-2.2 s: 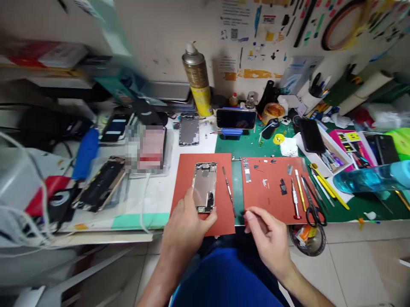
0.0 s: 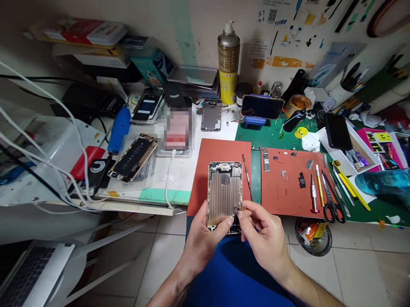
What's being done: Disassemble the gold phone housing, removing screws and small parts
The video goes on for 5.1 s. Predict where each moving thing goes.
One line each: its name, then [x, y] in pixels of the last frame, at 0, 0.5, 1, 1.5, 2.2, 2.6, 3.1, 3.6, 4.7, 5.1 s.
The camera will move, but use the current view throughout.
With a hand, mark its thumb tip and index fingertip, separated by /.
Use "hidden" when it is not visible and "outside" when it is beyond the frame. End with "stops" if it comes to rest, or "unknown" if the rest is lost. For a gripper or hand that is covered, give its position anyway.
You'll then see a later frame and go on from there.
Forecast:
left hand: [233, 216]/[225, 200] [234, 217]/[228, 202] [235, 216]/[228, 201] [234, 218]/[232, 214] [228, 213]/[228, 204] [230, 213]/[228, 195] [236, 213]/[230, 202] [235, 212]/[230, 207] [236, 210]/[228, 199] [235, 207]/[227, 202]
right hand: [241, 213]/[236, 209] [241, 215]/[236, 207] [240, 215]/[236, 206] [239, 213]/[236, 210] [236, 214]/[237, 209] [234, 212]/[238, 213] [234, 216]/[243, 217] [235, 215]/[245, 217] [239, 209]/[234, 216] [239, 209]/[234, 215]

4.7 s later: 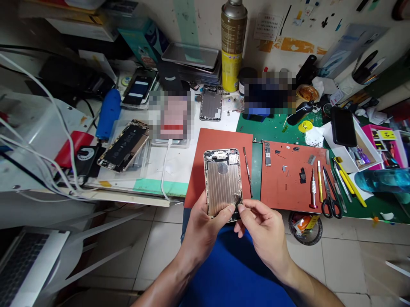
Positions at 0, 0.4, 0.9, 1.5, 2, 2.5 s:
gold phone housing: [223, 183] [223, 184] [222, 184] [224, 181] [225, 176] [226, 168]
left hand: [236, 205]/[228, 194] [234, 202]/[227, 196] [233, 202]/[225, 196] [230, 199]/[224, 183] [219, 199]/[219, 181] [224, 192]/[223, 171]
right hand: [239, 204]/[233, 210] [239, 204]/[233, 210] [238, 208]/[231, 206] [238, 203]/[232, 201] [235, 191]/[228, 194] [292, 185]/[284, 184]

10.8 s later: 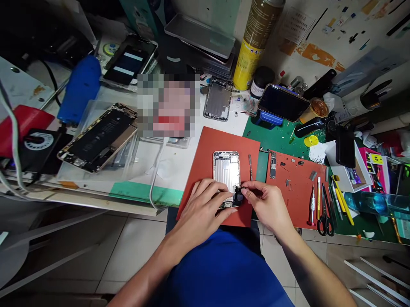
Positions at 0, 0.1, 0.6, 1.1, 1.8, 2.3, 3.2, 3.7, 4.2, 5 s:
left hand: [233, 206]/[233, 197] [231, 204]/[235, 196] [229, 202]/[237, 192] [232, 206]/[239, 189] [231, 205]/[239, 188] [229, 204]/[240, 191] [230, 205]/[241, 192] [230, 204]/[240, 192] [229, 205]/[238, 202] [229, 204]/[238, 202]

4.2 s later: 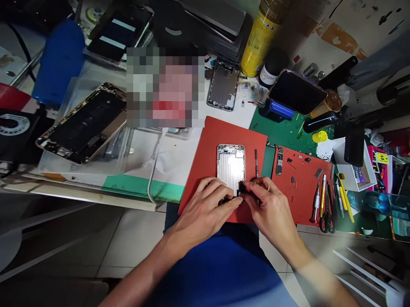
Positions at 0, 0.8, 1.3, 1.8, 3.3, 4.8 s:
small black speaker module: [242, 188] [241, 192] [240, 190] [241, 190] [266, 194] [241, 195]
right hand: [249, 192]/[240, 183] [249, 185]/[242, 186] [249, 184]/[244, 186] [250, 186]/[240, 179] [271, 200]/[266, 195] [246, 187]/[242, 185]

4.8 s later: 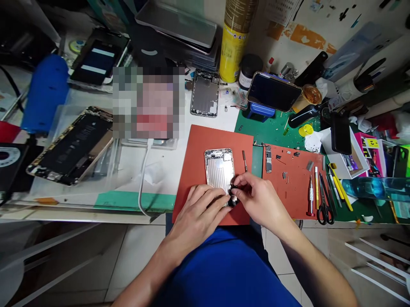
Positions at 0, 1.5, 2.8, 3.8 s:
small black speaker module: [233, 197] [245, 197] stops
silver screwdriver with red cap: [311, 195] [343, 203] [304, 211] [262, 212]
left hand: [228, 206]/[231, 199] [220, 204]/[227, 199] [226, 205]/[232, 200] [223, 209]/[227, 210]
right hand: [237, 189]/[232, 188] [343, 210]/[335, 207] [300, 207]/[313, 201] [259, 211]/[271, 203]

